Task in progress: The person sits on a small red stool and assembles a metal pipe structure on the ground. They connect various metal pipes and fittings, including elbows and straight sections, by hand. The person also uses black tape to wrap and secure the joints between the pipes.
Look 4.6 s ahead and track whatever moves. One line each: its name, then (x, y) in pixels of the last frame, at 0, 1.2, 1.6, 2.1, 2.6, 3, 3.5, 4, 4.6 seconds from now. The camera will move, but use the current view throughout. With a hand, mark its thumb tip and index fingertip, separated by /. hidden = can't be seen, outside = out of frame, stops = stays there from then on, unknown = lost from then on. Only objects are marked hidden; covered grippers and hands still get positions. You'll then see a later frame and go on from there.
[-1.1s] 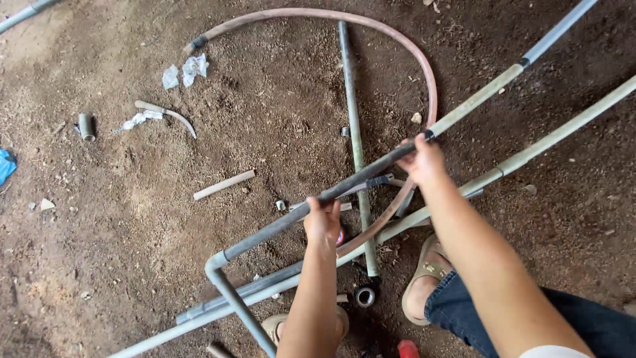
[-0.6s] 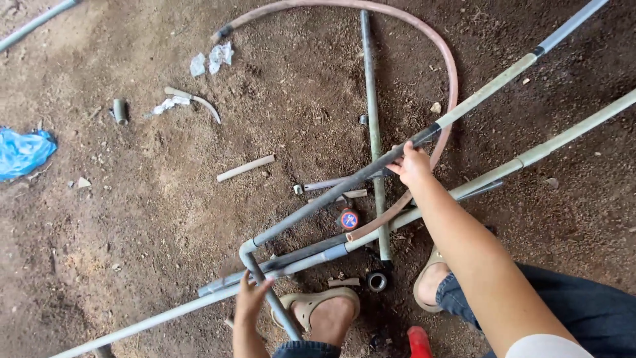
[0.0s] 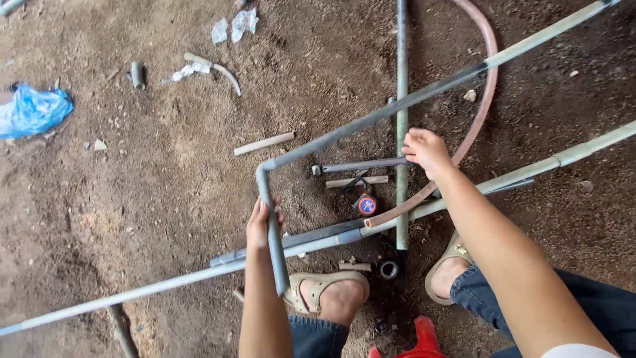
curved pink hose: (467, 6) (479, 63) (500, 60) (514, 55) (508, 51) (508, 56) stops
left hand: (265, 202)/(268, 191) (277, 217)/(289, 213) (284, 220)/(299, 218) (314, 235)/(310, 232) (284, 233)/(301, 233) (318, 236)/(315, 234) (319, 241)/(307, 236) (310, 237)/(314, 231) (328, 229)/(319, 219)
right hand: (408, 132)/(414, 130) (393, 222)/(393, 204) (409, 246)/(415, 235) (409, 251)/(413, 233) (420, 238)/(423, 208) (441, 241)/(456, 216) (376, 290)/(381, 273) (363, 270)/(364, 260) (353, 220)/(348, 205)

